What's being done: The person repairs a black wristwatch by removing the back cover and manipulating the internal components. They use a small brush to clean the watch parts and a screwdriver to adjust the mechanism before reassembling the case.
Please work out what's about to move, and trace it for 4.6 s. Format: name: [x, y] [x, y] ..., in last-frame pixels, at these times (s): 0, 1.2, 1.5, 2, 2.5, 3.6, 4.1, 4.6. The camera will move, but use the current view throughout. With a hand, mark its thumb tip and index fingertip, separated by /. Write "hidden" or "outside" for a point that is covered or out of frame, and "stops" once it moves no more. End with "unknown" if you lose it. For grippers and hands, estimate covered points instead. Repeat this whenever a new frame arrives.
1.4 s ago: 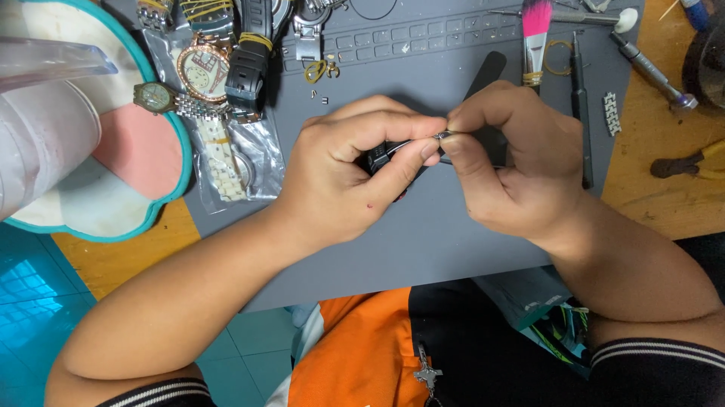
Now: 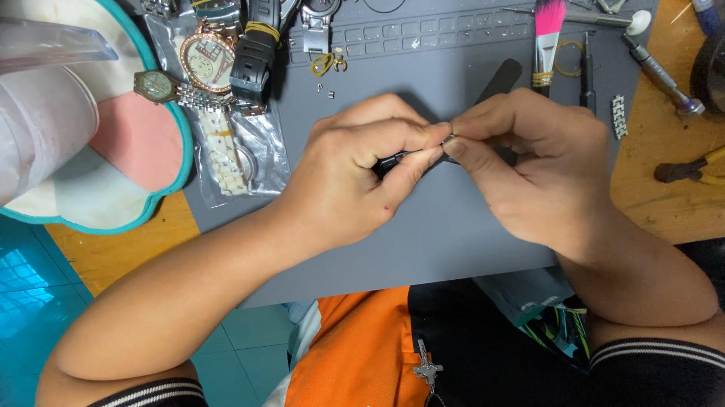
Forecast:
black wristwatch: [391, 165] [389, 157] [387, 156] [385, 152] [393, 160] [390, 161] [391, 170] [398, 179]
left hand: [442, 146]/[452, 135] [440, 149]/[442, 143] [437, 146]/[441, 141] [436, 143]/[438, 141] [435, 140]/[431, 146] [439, 157]/[428, 154] [443, 166]/[432, 163] [448, 174]/[451, 170]
right hand: [447, 142]/[460, 133] [453, 144]/[470, 135] [454, 141]/[471, 132] [452, 132]/[467, 127] [457, 149]/[473, 130] [459, 166]/[490, 137] [449, 167]/[459, 143] [453, 174]/[457, 142]

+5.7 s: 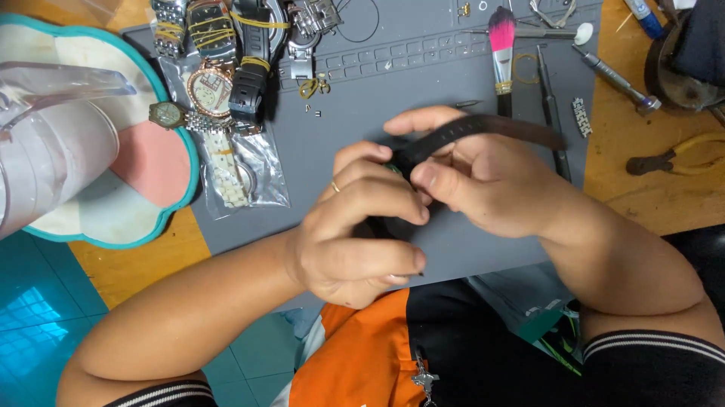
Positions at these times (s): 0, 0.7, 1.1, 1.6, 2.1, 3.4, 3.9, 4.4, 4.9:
black wristwatch: [399, 167] [397, 136] [397, 140] [389, 135] [387, 139] [370, 138] [370, 138] [370, 138] [392, 138]
round metal watch back cover: hidden hidden hidden hidden hidden hidden hidden [552, 23] [433, 110]
left hand: [397, 271]/[423, 261] [434, 231]/[413, 230] [421, 208]/[411, 216] [411, 198]/[412, 208] [398, 189]/[409, 180] [256, 119]/[323, 111] [267, 122]/[313, 112] [318, 120]/[306, 91] [368, 143]/[408, 146]
right hand: [416, 167]/[389, 142] [444, 95]/[441, 87] [452, 109]/[442, 90] [446, 128]/[442, 129] [575, 60]/[567, 42] unknown

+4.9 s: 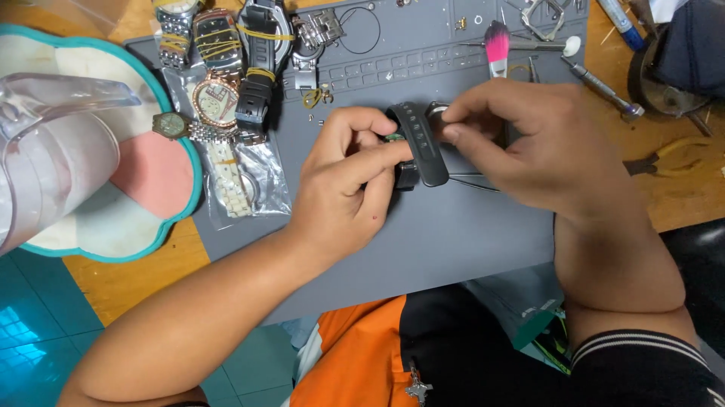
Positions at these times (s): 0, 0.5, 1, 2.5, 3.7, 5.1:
black wristwatch: [402, 145] [400, 151] [400, 153] [404, 162] [406, 154] [410, 155]
round metal watch back cover: [439, 118] [436, 132] [443, 136] [406, 156] [447, 127] [447, 127]
left hand: [380, 150]/[420, 152] [422, 180]/[389, 108] [428, 184]/[380, 111] [425, 203]/[394, 103] [434, 198]/[389, 105] [403, 192]/[411, 154]
right hand: [450, 129]/[451, 119] [442, 134]/[441, 110] [449, 131]/[442, 120] [414, 150]/[405, 134] [556, 119]/[548, 107] unknown

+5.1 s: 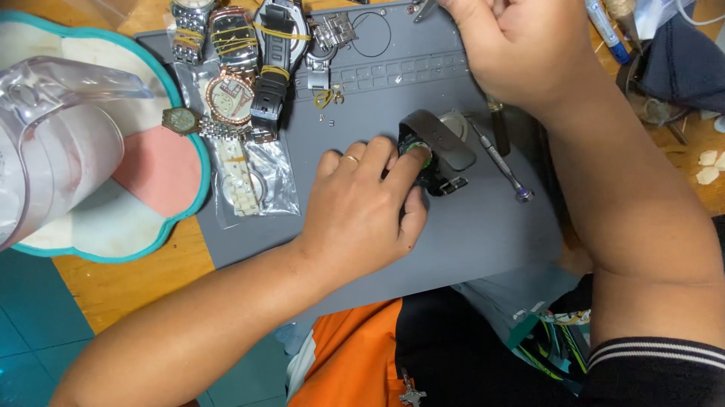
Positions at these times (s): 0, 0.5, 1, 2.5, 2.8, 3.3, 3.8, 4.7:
pink-bristled brush: [498, 122] [498, 122] [498, 122] [498, 122] [498, 122] [504, 90] [573, 98] [508, 154]
left hand: [413, 190]/[421, 153] [412, 187]/[420, 158] [414, 172]/[415, 154] [419, 159]/[440, 162] [420, 170]/[436, 172] [424, 164]/[437, 156] [404, 130]/[424, 118] [402, 129]/[423, 127]

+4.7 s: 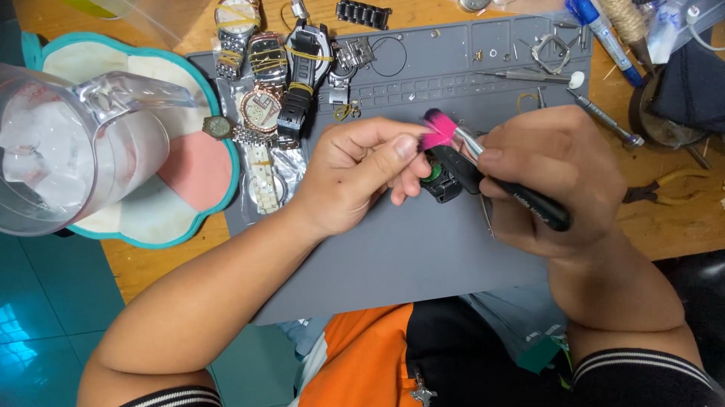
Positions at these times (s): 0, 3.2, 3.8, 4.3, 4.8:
pink-bristled brush: [493, 170] [502, 198] [577, 187] [569, 261] [518, 195]
left hand: [407, 145]/[426, 144] [389, 307]/[388, 302] [389, 325]/[383, 324] [436, 186]/[437, 189] [425, 126]/[441, 119]
right hand: [485, 181]/[486, 165] [503, 190]/[495, 176] [564, 172]/[555, 140] [550, 237]/[546, 201] [499, 189]/[494, 162]

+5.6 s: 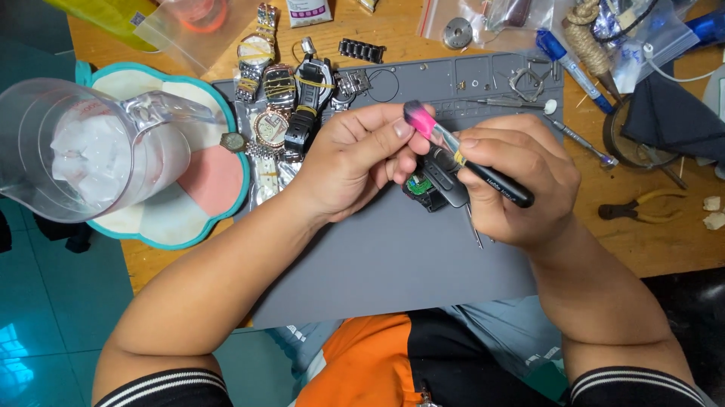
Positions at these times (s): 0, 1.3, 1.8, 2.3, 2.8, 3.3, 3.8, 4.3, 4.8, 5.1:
pink-bristled brush: [466, 162] [478, 174] [481, 137] stops
tiny thin watch part: hidden [415, 121] [413, 134] [460, 201] [472, 209] [483, 151] [443, 182] [440, 195] [440, 200] [433, 200]
left hand: [405, 125]/[427, 121] [407, 123]/[426, 122] [406, 146]/[418, 126] [438, 214]/[455, 197] [439, 217]/[468, 204] [405, 207]/[409, 204] [428, 199]/[412, 157] [425, 207]/[409, 161] [448, 223]/[413, 156] [450, 233]/[413, 156]
right hand: [459, 170]/[458, 145] [478, 177]/[476, 160] [483, 152]/[497, 133] [458, 205]/[458, 196] [458, 216]/[463, 216] [498, 153]/[495, 150] [455, 188]/[452, 190] [453, 203]/[465, 210] [458, 198]/[455, 202] [446, 200]/[452, 206]

